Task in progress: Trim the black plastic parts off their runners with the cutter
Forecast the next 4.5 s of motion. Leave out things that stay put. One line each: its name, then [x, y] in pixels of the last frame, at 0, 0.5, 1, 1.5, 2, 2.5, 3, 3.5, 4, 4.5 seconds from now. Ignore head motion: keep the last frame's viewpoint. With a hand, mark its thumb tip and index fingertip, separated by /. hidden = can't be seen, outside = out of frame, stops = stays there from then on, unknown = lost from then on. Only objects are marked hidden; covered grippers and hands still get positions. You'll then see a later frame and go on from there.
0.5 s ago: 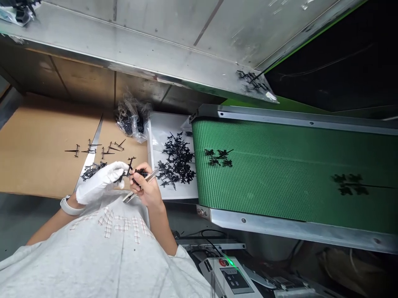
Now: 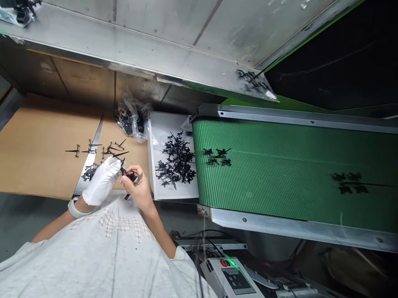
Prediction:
metal craft knife: [132, 188] [145, 185] [141, 183] [138, 181] [136, 180] [132, 179] [136, 179] [136, 176] [137, 173] [137, 179]
black plastic runner: [120, 161] [117, 174] [122, 181] [119, 177] [76, 147] stops
small bunch of black plastic parts: [131, 176] [141, 180] [140, 179] [132, 176] [127, 174] [127, 174] [134, 173] [131, 174] stops
left hand: [125, 162]/[116, 166] [116, 179]/[114, 159] [128, 185]/[123, 192] [121, 177]/[119, 172] [80, 148]/[79, 146] [120, 172]/[116, 174] [122, 172]/[118, 174] [118, 173]/[115, 174] [119, 175]/[117, 175] [120, 178]/[118, 177]
right hand: [122, 173]/[129, 173] [130, 179]/[135, 182] [130, 177]/[131, 178] unknown

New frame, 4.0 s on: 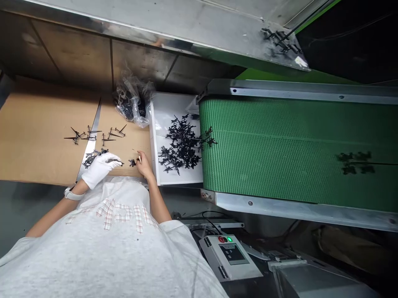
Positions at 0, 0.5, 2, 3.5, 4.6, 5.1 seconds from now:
metal craft knife: [139, 160] [140, 166] [126, 171] [129, 176] [125, 173] [129, 173]
black plastic part: [119, 162] [119, 165] [119, 172] [126, 169] [121, 170] [121, 170]
left hand: [120, 162]/[119, 162] [122, 165]/[119, 164] [124, 158]/[116, 155] [127, 167]/[114, 189] unknown
right hand: [133, 155]/[135, 152] [133, 157]/[131, 157] [122, 179]/[118, 161] [128, 180]/[119, 153] [123, 179]/[115, 159] [122, 178]/[113, 159]

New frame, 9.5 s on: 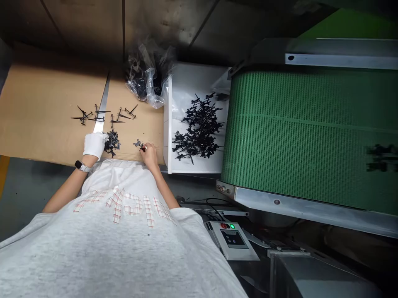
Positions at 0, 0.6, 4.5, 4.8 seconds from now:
metal craft knife: [145, 148] [152, 150] [147, 172] [142, 166]
black plastic part: [142, 147] [136, 147] [129, 162] [130, 160]
left hand: [107, 140]/[107, 140] [137, 139]/[135, 151] [130, 160]/[106, 170] [125, 148]/[118, 169]
right hand: [139, 148]/[142, 145] [135, 141]/[139, 143] [146, 167]/[141, 170] [129, 182]/[131, 159]

